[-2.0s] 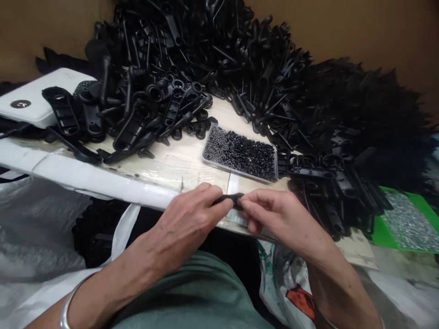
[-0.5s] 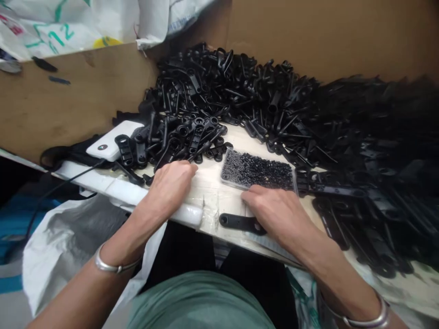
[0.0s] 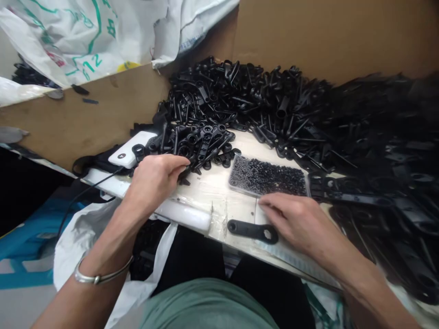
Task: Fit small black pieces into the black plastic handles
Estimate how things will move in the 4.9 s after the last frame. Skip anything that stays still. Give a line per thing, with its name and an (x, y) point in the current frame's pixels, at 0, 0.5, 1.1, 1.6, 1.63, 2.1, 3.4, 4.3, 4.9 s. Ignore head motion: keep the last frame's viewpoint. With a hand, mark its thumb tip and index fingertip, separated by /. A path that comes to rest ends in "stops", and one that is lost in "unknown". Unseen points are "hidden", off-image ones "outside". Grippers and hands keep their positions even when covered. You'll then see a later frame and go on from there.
left hand: (185, 168)/(193, 167) (204, 172)/(200, 182) (205, 173)/(201, 182) (237, 188)/(237, 188) (244, 192)/(244, 191) (281, 218)/(273, 213) (284, 227)/(282, 223) (278, 232)/(285, 231) (278, 238)/(291, 242)

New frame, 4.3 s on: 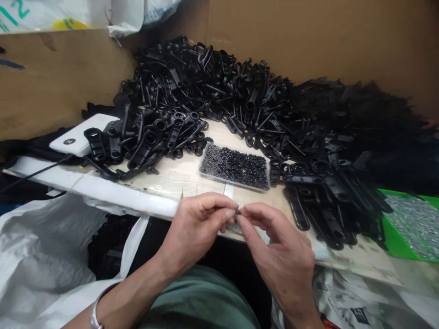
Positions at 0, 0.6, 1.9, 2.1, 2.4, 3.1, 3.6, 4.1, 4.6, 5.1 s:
black plastic handle with ring end: hidden hidden (225, 215) (224, 215) (223, 216) (223, 216) (222, 215) (224, 212) (235, 220) (227, 220)
left hand: (236, 210)/(241, 209) (235, 215)/(245, 217) (214, 221)/(222, 215) (212, 219)/(219, 220) (213, 221)/(222, 214) (211, 219)/(222, 213) (211, 217)/(221, 221) (213, 219)/(221, 225) (222, 234)/(231, 238) (218, 236)/(227, 236)
right hand: (243, 218)/(244, 210) (242, 219)/(246, 213) (246, 220)/(242, 229) (245, 220)/(243, 230) (243, 219)/(236, 226) (239, 215)/(236, 221) (246, 222)/(231, 225) (250, 209)/(248, 207) (245, 221)/(251, 199) (239, 218)/(242, 198)

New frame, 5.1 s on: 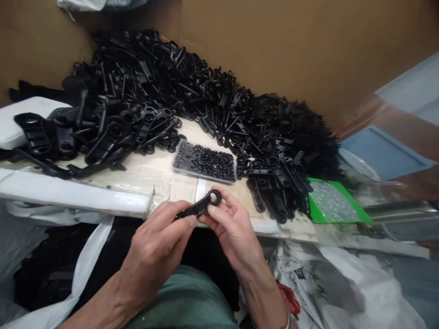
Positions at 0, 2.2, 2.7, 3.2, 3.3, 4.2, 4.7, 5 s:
black plastic handle with ring end: hidden (128, 167) (140, 169) (161, 173) (181, 178) (194, 197) (200, 199) (202, 201)
left hand: (191, 223)/(200, 221) (126, 175)/(136, 163) (129, 179)/(141, 165) (151, 180)/(169, 167) (168, 185)/(184, 174) (178, 194)/(190, 185) (194, 203)/(199, 197) (195, 204)/(200, 201)

